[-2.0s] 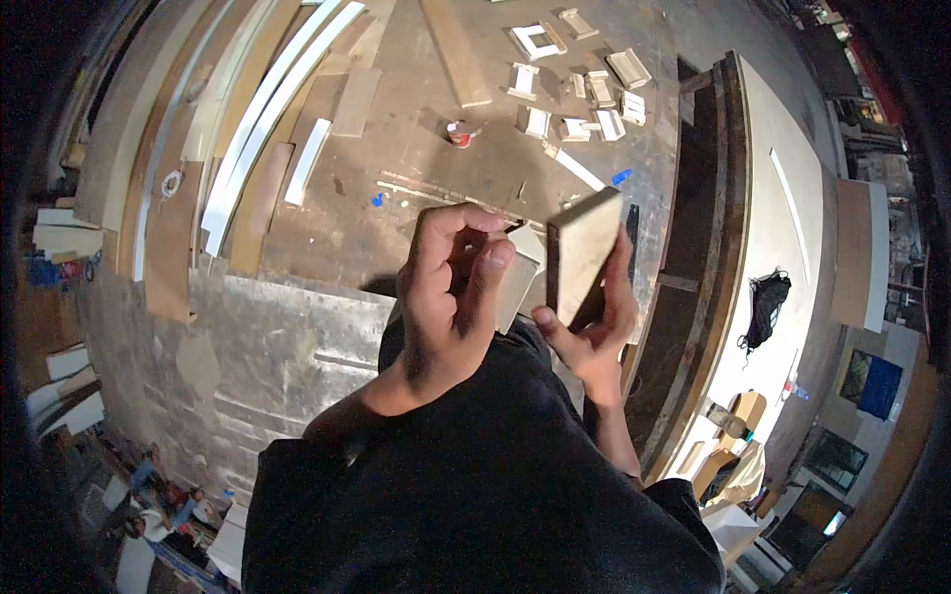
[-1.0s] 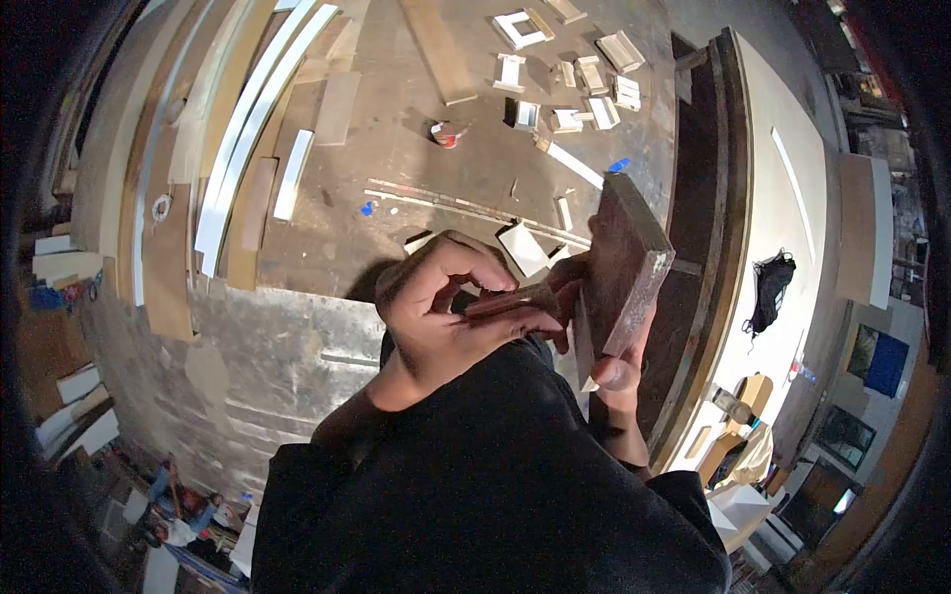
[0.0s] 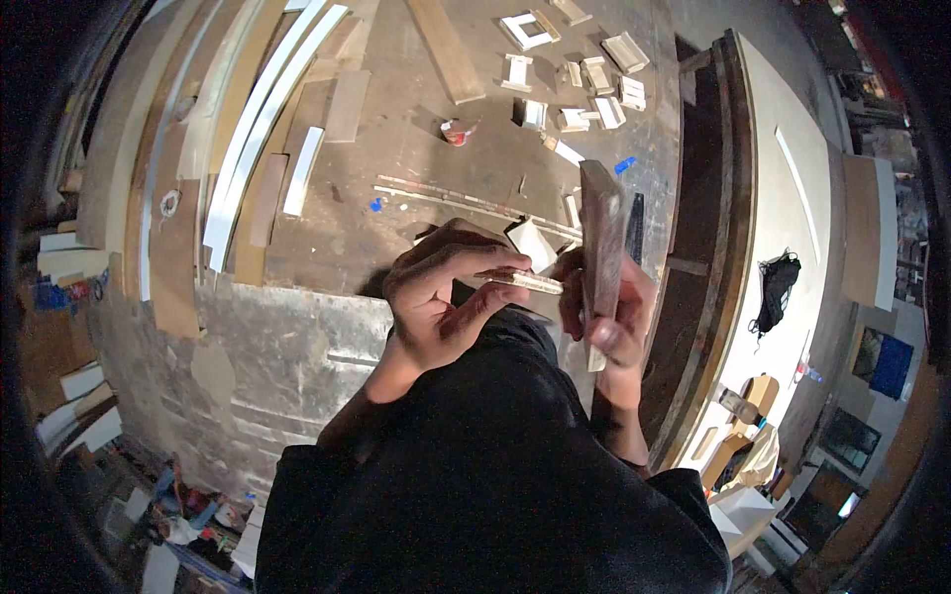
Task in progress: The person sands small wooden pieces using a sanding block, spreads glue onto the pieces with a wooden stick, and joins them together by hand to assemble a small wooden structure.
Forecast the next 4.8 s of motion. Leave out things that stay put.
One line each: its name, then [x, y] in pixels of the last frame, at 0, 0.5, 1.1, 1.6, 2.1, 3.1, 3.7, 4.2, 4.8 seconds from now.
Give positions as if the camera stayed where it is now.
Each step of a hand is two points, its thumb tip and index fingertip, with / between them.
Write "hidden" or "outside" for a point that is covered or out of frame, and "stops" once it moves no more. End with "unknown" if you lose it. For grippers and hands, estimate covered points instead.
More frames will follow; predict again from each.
small square plywood piece: [520, 281] [493, 294] [521, 289] [544, 360] [539, 329] [457, 297] [483, 311] [522, 285] [527, 243]
wooden sanding block: [600, 260] [541, 280] [572, 275] [625, 263] [578, 322] [563, 257] [596, 284] [561, 311] [541, 314]
left hand: [521, 286]/[516, 262] [475, 273]/[467, 238] [529, 315]/[522, 293] [544, 375]/[524, 360] [535, 347]/[517, 328] [438, 292]/[441, 291] [471, 297]/[477, 321] [517, 296]/[508, 300] [533, 247]/[522, 259]
right hand: [592, 328]/[573, 239] [536, 344]/[572, 252] [532, 350]/[580, 248] [596, 297]/[646, 234] [571, 402]/[572, 292] [532, 306]/[589, 229] [539, 335]/[619, 255] [556, 376]/[555, 280] [565, 336]/[539, 291]

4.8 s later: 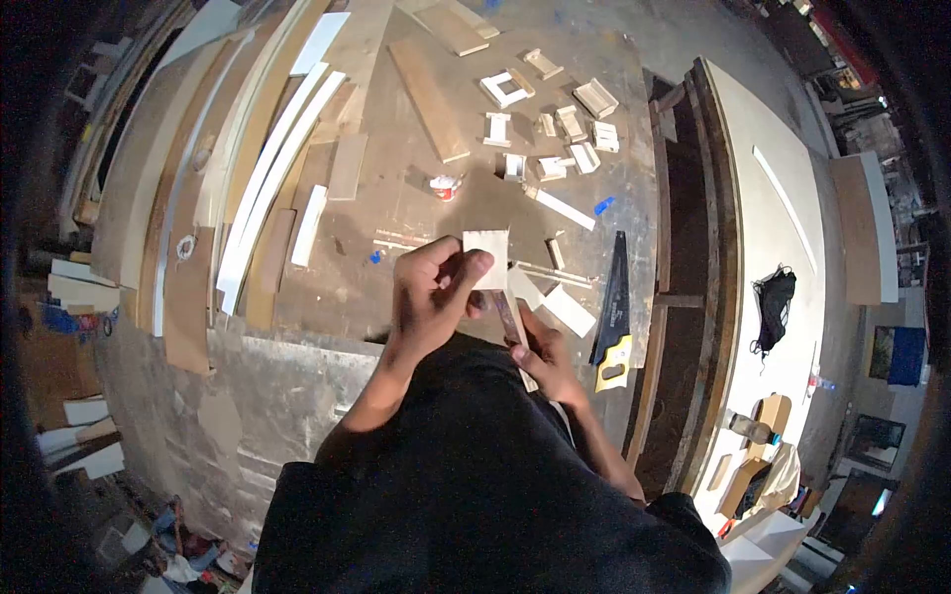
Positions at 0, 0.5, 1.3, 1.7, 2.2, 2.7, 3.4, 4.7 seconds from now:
small square plywood piece: [486, 258] [467, 247] [473, 272] [469, 290] [443, 289] [459, 281] [470, 294] [465, 306]
wooden sanding block: [513, 330] [509, 292] [529, 281] [526, 284] [519, 286] [545, 292] [542, 299] [513, 315]
left hand: [489, 260]/[485, 274] [463, 241]/[462, 261] [470, 278]/[475, 264] [473, 288]/[478, 263] [472, 305]/[444, 275] [474, 299]/[443, 240] [468, 296]/[450, 281] [453, 299]/[429, 281]
right hand: [532, 344]/[513, 313] [501, 324]/[513, 277] [518, 347]/[551, 251] [517, 346]/[549, 256] [522, 345]/[551, 261] [526, 358]/[564, 261] [529, 373]/[560, 264] [542, 376]/[506, 319]

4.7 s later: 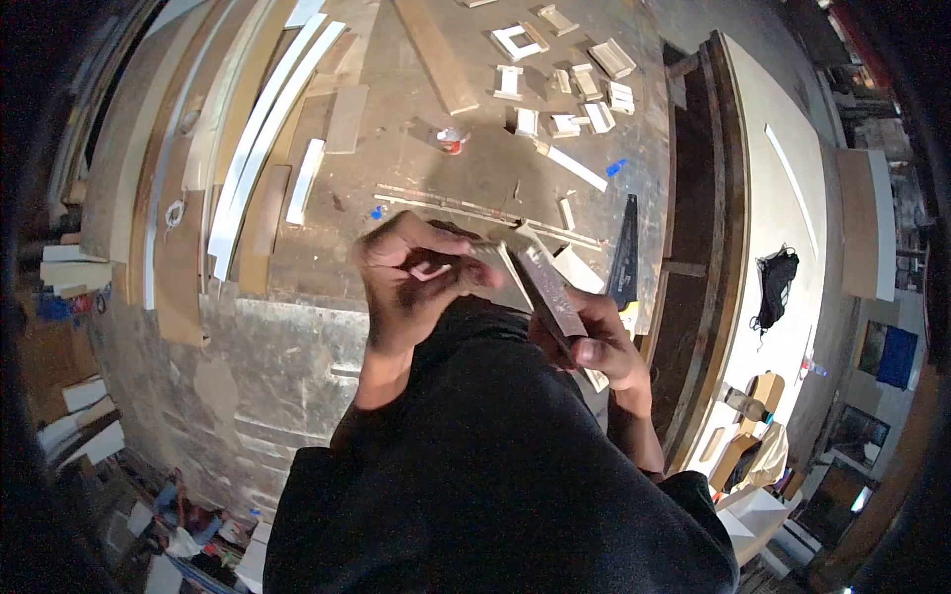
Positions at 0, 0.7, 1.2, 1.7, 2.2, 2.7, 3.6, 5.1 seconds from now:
small square plywood piece: [498, 278] [451, 247] [489, 246] [483, 257] [486, 265] [399, 247] [350, 266] [443, 275]
wooden sanding block: [544, 287] [534, 268] [544, 257] [573, 227] [558, 270] [486, 250] [533, 180] [543, 180]
left hand: [485, 270]/[456, 248] [418, 210]/[413, 193] [488, 262]/[473, 233] [463, 258]/[452, 236] [463, 264]/[461, 241] [376, 228]/[372, 210] [337, 259]/[337, 250] [427, 280]/[443, 253]
right hand: [580, 358]/[532, 289] [539, 336]/[549, 239] [538, 328]/[585, 226] [564, 276]/[606, 202] [555, 338]/[559, 241] [498, 322]/[506, 242] [536, 202]/[553, 169] [459, 278]/[451, 253]

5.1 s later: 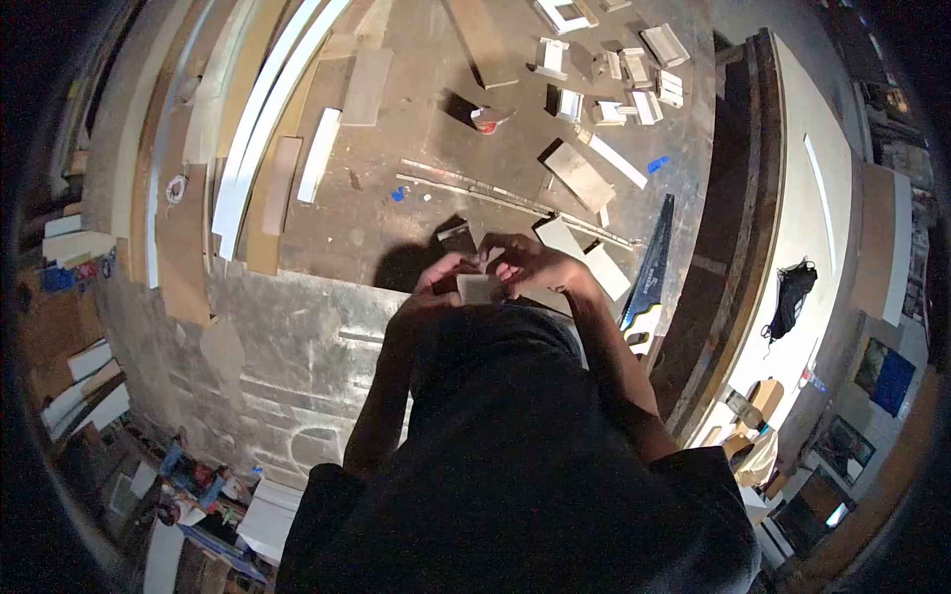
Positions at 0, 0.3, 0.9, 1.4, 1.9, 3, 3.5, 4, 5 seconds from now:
small square plywood piece: [477, 290] [476, 296] [448, 180] [469, 135] [470, 130] [469, 137] [468, 133] [467, 134] [489, 129]
flat wooden glue stick: [501, 117] [501, 117] [501, 117] [501, 112] [498, 115] [494, 116] [497, 120] [502, 115] [588, 210]
left hand: [460, 298]/[477, 262] [471, 314]/[482, 277] [459, 202]/[450, 165] [477, 140]/[475, 102] [473, 138]/[474, 113] [473, 145]/[471, 119] [475, 141]/[475, 106] [476, 140]/[474, 105] [464, 156]/[487, 84]
right hand: [495, 295]/[486, 264] [492, 299]/[494, 277] [497, 160]/[515, 142] [511, 102]/[506, 101] [513, 108]/[509, 104] [498, 98]/[498, 105] [510, 106]/[510, 113] [519, 105]/[516, 112] [639, 215]/[646, 196]

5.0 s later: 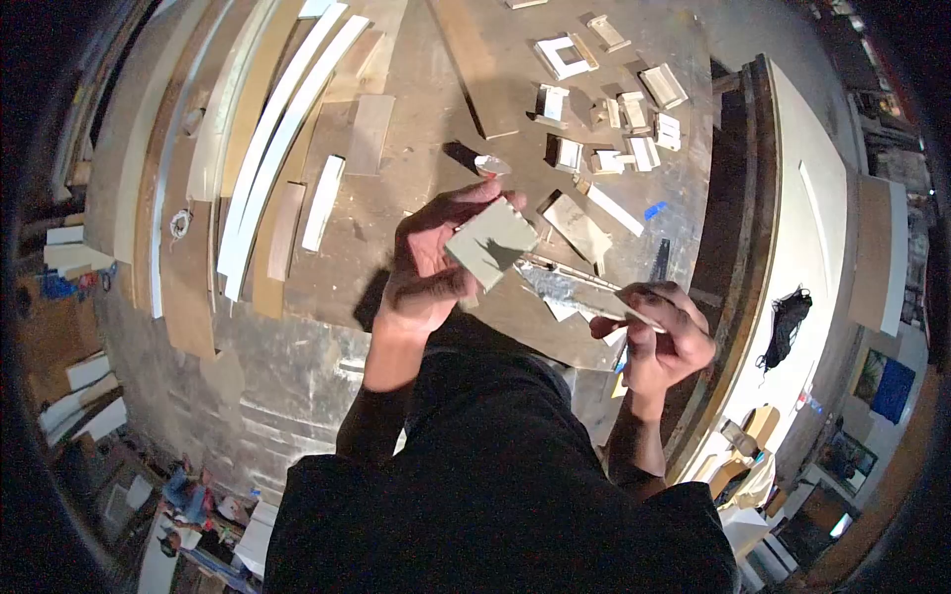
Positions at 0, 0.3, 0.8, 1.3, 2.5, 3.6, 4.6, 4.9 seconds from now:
small square plywood piece: [492, 242] [528, 349] [550, 430] [565, 431] [567, 456] [560, 464] [559, 479] [553, 460]
flat wooden glue stick: [582, 297] [594, 395] [611, 457] [629, 459] [656, 410] [605, 481] [635, 410] [603, 446]
left hand: [469, 281]/[490, 184] [497, 424]/[525, 285] [527, 496]/[539, 374] [544, 491]/[557, 366] [548, 511]/[561, 399] [546, 514]/[547, 420] [538, 543]/[543, 425] [540, 511]/[536, 420]
right hand: [627, 322]/[635, 300] [639, 427]/[648, 396] [642, 480]/[656, 458] [657, 484]/[672, 471] [692, 435]/[697, 440] [648, 484]/[652, 488] [670, 437]/[673, 442] [645, 461]/[649, 457]

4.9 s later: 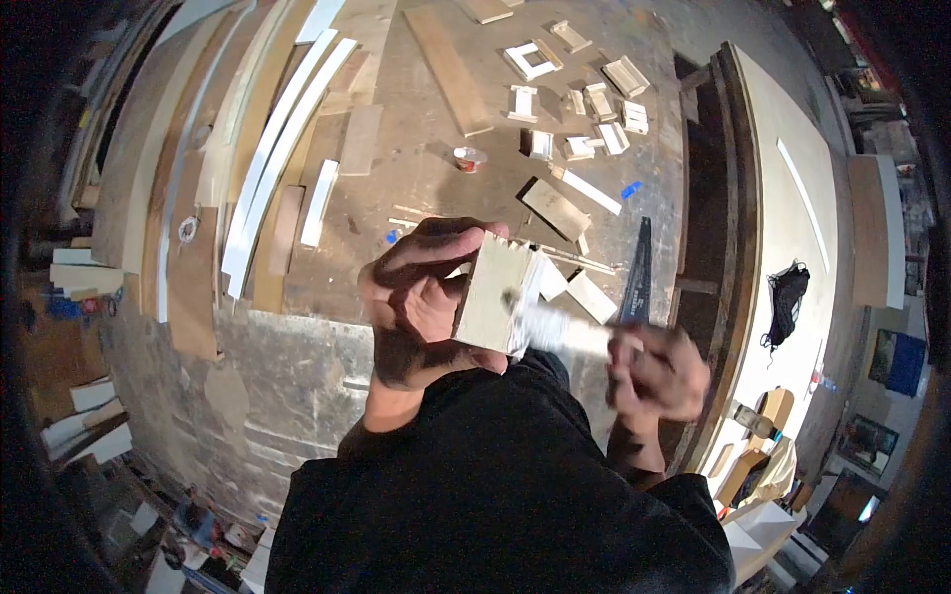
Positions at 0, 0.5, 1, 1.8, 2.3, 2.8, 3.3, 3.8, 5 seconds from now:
small square plywood piece: [499, 293] [387, 268] [349, 265] [370, 283] [382, 266] [437, 279] [432, 290] [434, 283] [433, 291]
flat wooden glue stick: [572, 331] [486, 160] [470, 148] [475, 158] [496, 164] [513, 319] [539, 296] [567, 281] [528, 354]
left hand: [502, 379]/[471, 235] [397, 309]/[361, 235] [347, 293]/[338, 243] [361, 314]/[358, 249] [374, 306]/[372, 226] [433, 360]/[419, 229] [443, 366]/[404, 238] [445, 365]/[406, 229] [444, 358]/[398, 239]
right hand: [622, 346]/[625, 339] [512, 178]/[510, 168] [486, 138]/[488, 139] [486, 158]/[488, 159] [540, 173]/[538, 173] [559, 327]/[571, 300] [590, 303]/[597, 289] [605, 298]/[619, 282] [575, 362]/[589, 339]

